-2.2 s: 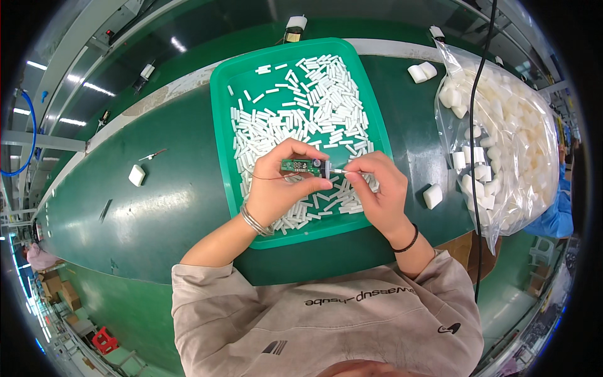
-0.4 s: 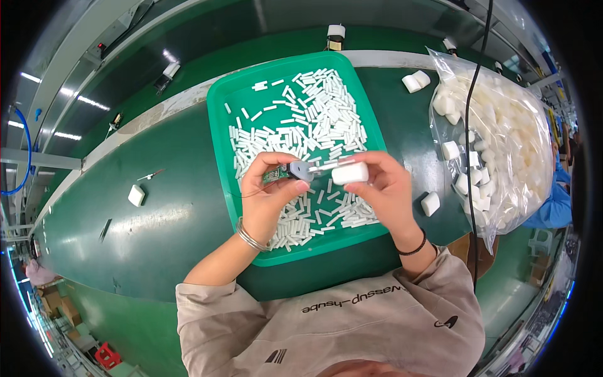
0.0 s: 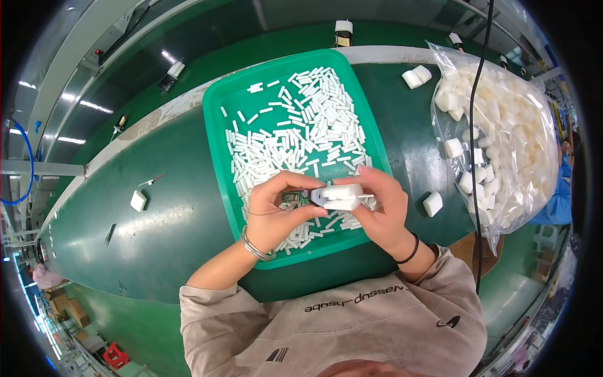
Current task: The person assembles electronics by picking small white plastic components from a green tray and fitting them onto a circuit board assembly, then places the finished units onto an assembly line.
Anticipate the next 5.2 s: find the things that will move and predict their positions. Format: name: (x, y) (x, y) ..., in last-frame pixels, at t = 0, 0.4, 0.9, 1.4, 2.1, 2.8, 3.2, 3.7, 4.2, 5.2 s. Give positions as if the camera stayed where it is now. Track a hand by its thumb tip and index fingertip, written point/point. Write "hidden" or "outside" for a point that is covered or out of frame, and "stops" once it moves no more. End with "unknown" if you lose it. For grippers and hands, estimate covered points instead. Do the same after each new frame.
green circuit board assembly: (301, 197) (305, 204) (302, 207) (118, 119) (163, 89) stops
green circuit board assembly: (121, 123) (121, 123) (121, 123) (121, 123) (164, 64) (282, 174) (294, 186) (302, 204) (308, 201) (291, 188)
white foam block: (342, 197) (341, 209) (339, 210) (118, 108) (157, 79) stops
small white tube: hidden hidden hidden hidden hidden (331, 195) (339, 193) (334, 196) (337, 205) (325, 181)
left hand: (323, 215)/(315, 184) (323, 217)/(322, 195) (318, 212)/(317, 192) (113, 118)/(93, 135) (193, 78)/(183, 71) (309, 193)/(292, 160) (321, 203)/(306, 169) (327, 215)/(321, 189) (328, 219)/(324, 195) (321, 202)/(308, 172)
right hand: (344, 201)/(346, 182) (335, 220)/(343, 207) (330, 222)/(335, 194) (320, 234)/(310, 191) (329, 216)/(329, 207) (328, 208)/(337, 192) (338, 199)/(346, 186) (346, 194)/(348, 184) (354, 210)/(352, 190) (347, 188)/(350, 164)

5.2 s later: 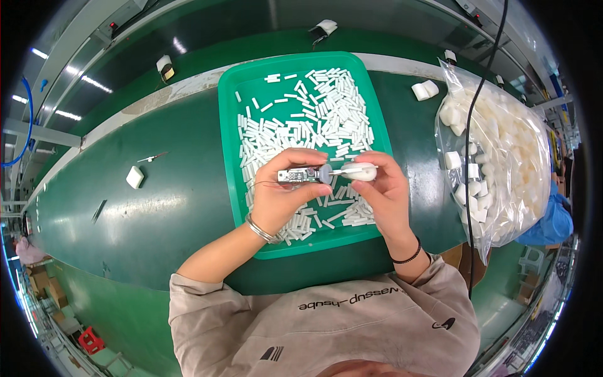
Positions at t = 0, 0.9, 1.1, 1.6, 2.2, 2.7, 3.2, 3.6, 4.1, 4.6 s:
green circuit board assembly: (303, 175) (317, 200) (318, 202) (328, 192) (119, 104) stops
white foam block: (359, 172) (355, 206) (356, 206) (366, 197) (129, 92) stops
white foam block: (135, 177) (135, 177) (135, 177) (135, 177) (135, 177) (189, 145) (270, 109) (339, 89) (431, 133) (407, 108)
left hand: (330, 192)/(322, 162) (340, 218)/(336, 193) (339, 215)/(332, 192) (338, 212)/(332, 189) (116, 94)/(110, 110) (162, 163)/(157, 164) (153, 154)/(147, 156) (373, 100)/(360, 94) (429, 147)/(443, 142) (437, 188)/(451, 150)
right hand: (355, 183)/(360, 160) (345, 216)/(373, 204) (343, 213)/(363, 193) (336, 223)/(344, 189) (345, 202)/(343, 181) (344, 204)/(345, 188) (339, 206)/(338, 191) (332, 211)/(330, 197) (456, 193)/(467, 187) (481, 181)/(504, 191)

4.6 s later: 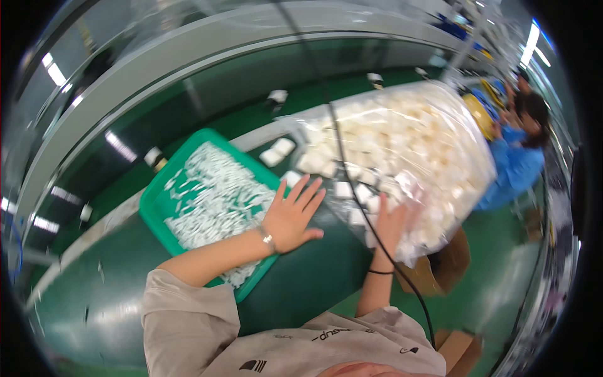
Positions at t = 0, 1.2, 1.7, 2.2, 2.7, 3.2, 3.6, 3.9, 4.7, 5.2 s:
clear plastic bag of foam blocks: (405, 156) (399, 150) (396, 152) (392, 149) (386, 141) (406, 136) (402, 134) (394, 139) (304, 190) (304, 190)
pile of white foam blocks: (367, 179) (333, 162) (321, 178) (323, 179) (317, 176) (317, 176) (317, 176) (311, 176) (281, 200) (281, 200)
left hand: (321, 234)/(322, 193) (172, 279)/(165, 254) (154, 276)/(157, 266) (156, 276)/(158, 266) (157, 278)/(157, 267) (157, 279)/(157, 267) (156, 279)/(155, 268) (156, 281)/(156, 269) (161, 274)/(157, 263) (158, 273)/(153, 262)
right hand: (381, 196)/(416, 189) (358, 120)/(363, 114) (337, 140)/(343, 136) (311, 115)/(319, 99) (283, 147)/(289, 144) (396, 186)/(421, 187) (404, 181)/(417, 181) (395, 172)/(389, 169) (276, 126)/(278, 105) (258, 166)/(252, 141)

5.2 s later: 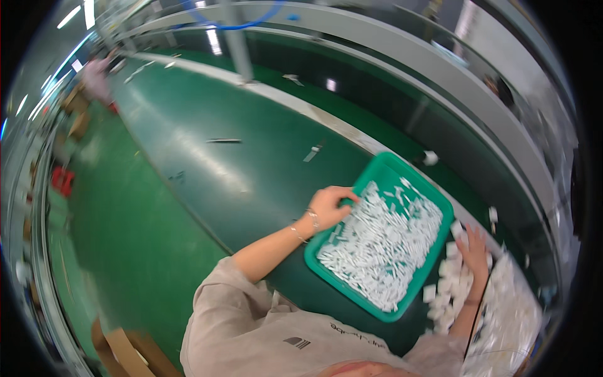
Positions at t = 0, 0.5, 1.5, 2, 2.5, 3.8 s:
green circuit board assembly: (292, 78) (292, 78) (292, 78) (292, 78) (337, 97) (420, 233)
left hand: (348, 209)/(356, 199) outside unknown
right hand: (458, 244)/(469, 227) (410, 265)/(417, 252) (387, 272)/(398, 253) (394, 280)/(399, 270) (388, 282)/(396, 272) (413, 282)/(418, 274)

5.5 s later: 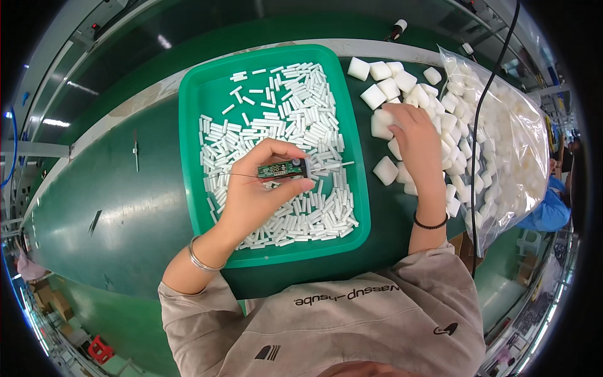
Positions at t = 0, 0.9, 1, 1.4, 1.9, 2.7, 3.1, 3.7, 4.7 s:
green circuit board assembly: (283, 170) (294, 186) (295, 190) (311, 182) (201, 45) (221, 32) stops
white foam block: (383, 124) (339, 187) (341, 194) (348, 185) (215, 35) (236, 25) stops
left hand: (310, 185)/(301, 158) (314, 209)/(307, 179) (315, 213)/(311, 184) (318, 202)/(319, 179) (192, 45)/(185, 45) (183, 73)/(189, 71) stops
right hand: (399, 129)/(391, 106) (336, 199)/(348, 178) (333, 206)/(351, 189) (333, 201)/(352, 176) (308, 214)/(306, 181) (318, 225)/(309, 184) (320, 230)/(311, 183) (329, 212)/(310, 195) (324, 222)/(323, 215)

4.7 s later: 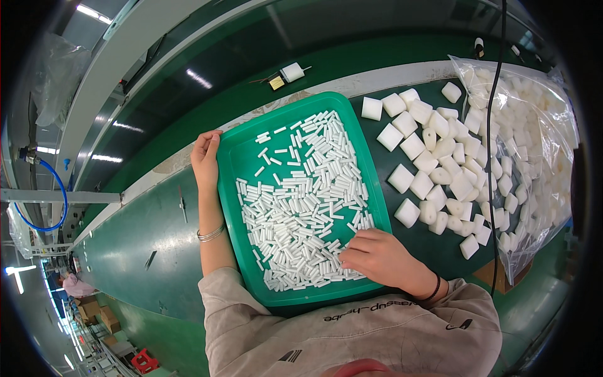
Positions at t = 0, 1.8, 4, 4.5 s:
right hand: (351, 265)/(349, 259) (349, 257)/(345, 250) (351, 254)/(347, 245) (349, 252)/(353, 241)

